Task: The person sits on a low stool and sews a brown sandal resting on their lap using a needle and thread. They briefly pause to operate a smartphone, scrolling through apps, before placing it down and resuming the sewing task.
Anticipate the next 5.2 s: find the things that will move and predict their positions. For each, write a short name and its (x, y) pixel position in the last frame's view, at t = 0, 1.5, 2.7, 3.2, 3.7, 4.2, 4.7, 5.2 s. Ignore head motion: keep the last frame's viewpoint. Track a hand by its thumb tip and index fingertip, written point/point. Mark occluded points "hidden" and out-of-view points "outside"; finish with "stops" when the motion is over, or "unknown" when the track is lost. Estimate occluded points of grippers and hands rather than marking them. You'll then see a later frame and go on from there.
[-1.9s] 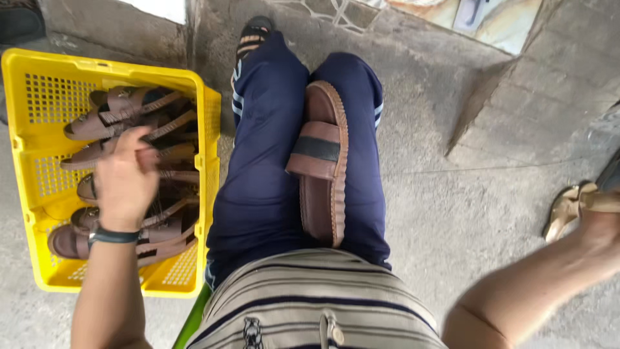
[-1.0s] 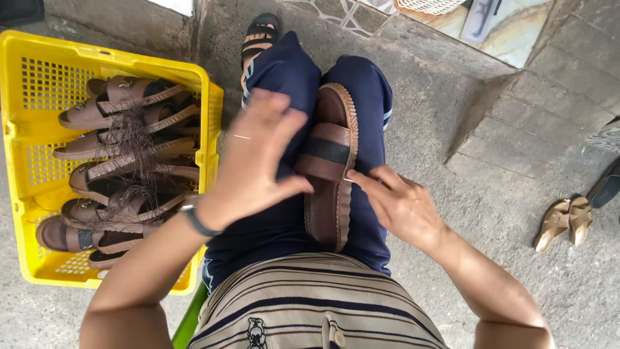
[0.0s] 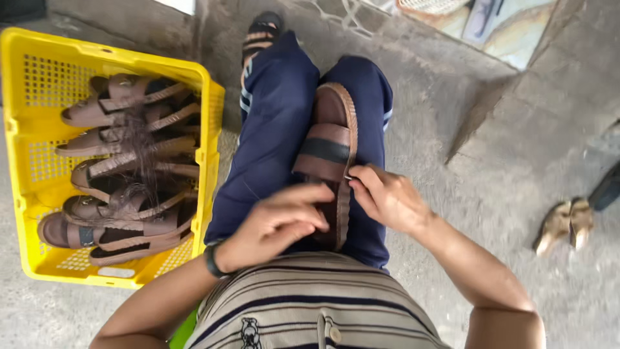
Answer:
wooden-handled sewing awl: (356, 180) (560, 181) (357, 174) (374, 183) (353, 175) (372, 183) (361, 184) (434, 175)
left hand: (317, 226)/(322, 226) (177, 161)/(187, 142) (344, 208)/(357, 124) (334, 211)/(323, 139) (308, 223)/(312, 222) (327, 197)/(324, 187) (309, 206)/(319, 188) (273, 174)/(261, 151)
right hand: (354, 189)/(352, 180) (541, 180)/(545, 167) (361, 183)/(352, 178) (374, 187)/(342, 165) (350, 190)/(351, 179) (383, 188)/(363, 176) (358, 196)/(357, 187) (427, 172)/(436, 151)

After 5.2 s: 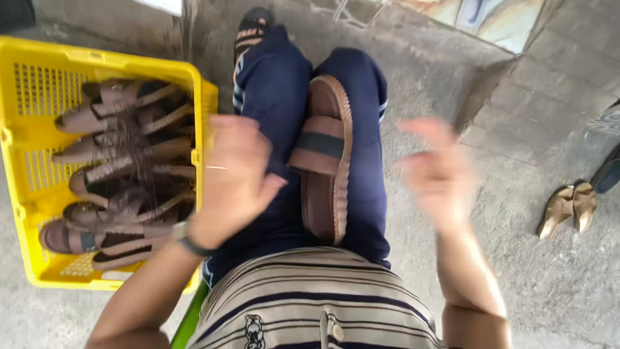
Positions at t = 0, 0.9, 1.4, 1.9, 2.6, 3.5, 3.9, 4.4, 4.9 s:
wooden-handled sewing awl: (426, 167) (358, 172) (357, 175) (351, 174) (388, 197) (383, 200) (528, 161) (359, 181) (355, 170)
left hand: (266, 174)/(253, 151) (336, 204)/(352, 122) (302, 188)/(296, 175) (329, 185)/(330, 182) (305, 200)/(317, 189) (299, 206)/(311, 201) (184, 173)/(185, 145) (283, 191)/(288, 206) (335, 200)/(341, 123)
right hand: (419, 165)/(427, 143) (371, 182)/(349, 173) (352, 182)/(348, 172) (353, 180)/(351, 175) (366, 198)/(366, 199) (364, 198)/(362, 199) (514, 165)/(524, 149) (359, 168)/(341, 157) (368, 179)/(347, 170)

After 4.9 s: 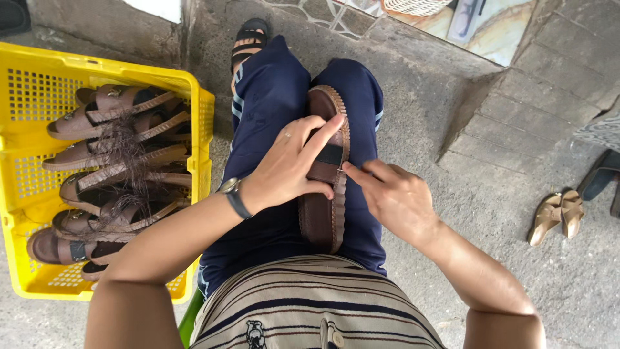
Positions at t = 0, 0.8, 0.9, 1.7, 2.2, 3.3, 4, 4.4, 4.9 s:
wooden-handled sewing awl: (355, 174) (349, 173) (349, 174) (353, 175) (346, 172) (386, 203) (581, 185) (369, 174) (405, 148)
dark sewing thread: hidden hidden hidden hidden hidden hidden (546, 147) (300, 182) hidden
left hand: (334, 203)/(343, 127) (329, 188)/(328, 183) (327, 192)/(325, 182) (318, 194)/(302, 163) (323, 186)/(324, 177) (295, 207)/(304, 192) (97, 174)/(92, 127) (291, 196)/(278, 207) (229, 112)/(222, 98)
right hand: (368, 182)/(347, 173) (353, 179)/(349, 175) (357, 181)/(349, 175) (370, 183)/(346, 175) (348, 178)/(346, 174) (359, 203)/(360, 199) outside (358, 184)/(353, 158) (379, 154)/(376, 126)

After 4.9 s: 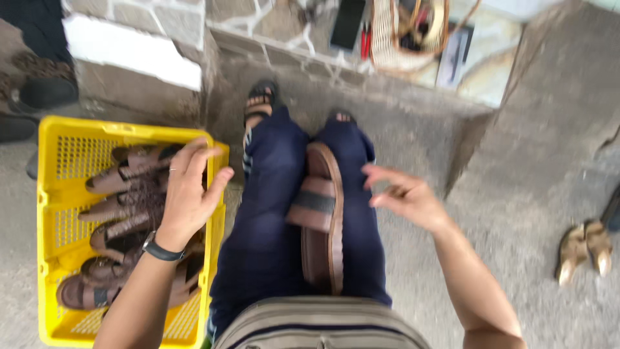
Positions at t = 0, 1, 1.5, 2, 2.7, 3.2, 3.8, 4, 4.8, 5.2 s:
wooden-handled sewing awl: (393, 192) (399, 151) (402, 131) (493, 309) (473, 323) (475, 318) (491, 316) (471, 314) (498, 314) (525, 344)
smartphone in light blue case: (348, 23) outside (406, 48) (571, 318) (542, 331) (538, 315) (531, 333) (526, 313) (546, 346) (536, 348)
left hand: (234, 172)/(229, 160) (291, 136)/(299, 127) (298, 152)/(300, 136) (483, 243)/(505, 268) (463, 258)/(489, 279) (460, 249)/(487, 264) (463, 252)/(488, 278) (455, 247)/(480, 265) (469, 269)/(494, 288) (458, 265)/(484, 285)
right hand: (370, 199)/(365, 173) (326, 42)/(356, 11) (406, 102)/(409, 69) (448, 290)/(547, 286) (485, 299)/(500, 284) (490, 297)/(503, 279) (494, 293)/(509, 277) (488, 294)/(503, 275) (460, 298)/(497, 290) (573, 334)/(564, 311)

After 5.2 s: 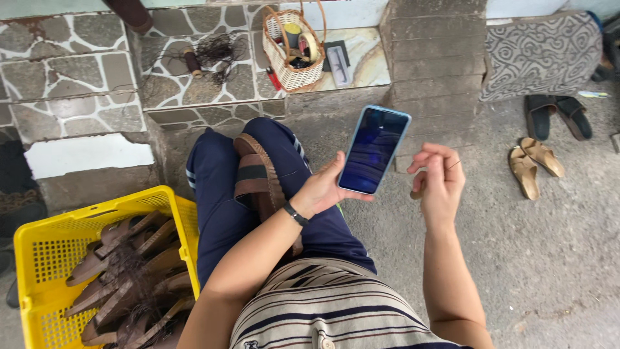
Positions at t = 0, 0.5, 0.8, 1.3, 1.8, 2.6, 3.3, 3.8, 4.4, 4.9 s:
wooden-handled sewing awl: (419, 189) (395, 179) (390, 184) (398, 181) (409, 186) (405, 183) (397, 185) (399, 183) (401, 185) hidden
right hand: (435, 160)/(426, 151) (385, 183)/(369, 160) (378, 191)/(361, 176) (385, 187)/(369, 167) (402, 178)/(396, 161) (393, 174)/(391, 160) (392, 179)/(385, 167) (394, 174)/(389, 148) (397, 179)/(382, 170) (390, 176)/(375, 151)

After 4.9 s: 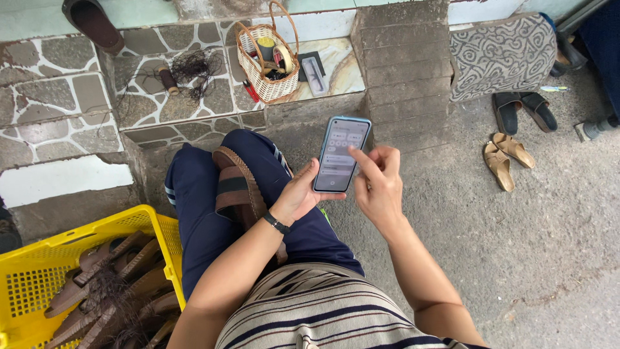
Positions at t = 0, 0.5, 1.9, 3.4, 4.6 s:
smartphone in light blue case: (342, 155) (336, 149) (340, 155) (342, 159) (329, 148)
left hand: (316, 163)/(336, 162) (312, 158)/(333, 159) (314, 168)/(327, 160) (318, 156)/(335, 165) (307, 158)/(321, 152)
right hand: (366, 177)/(349, 154) (351, 196)/(334, 186) (366, 166)/(360, 160) (364, 151)/(367, 144) (347, 160)/(348, 144)

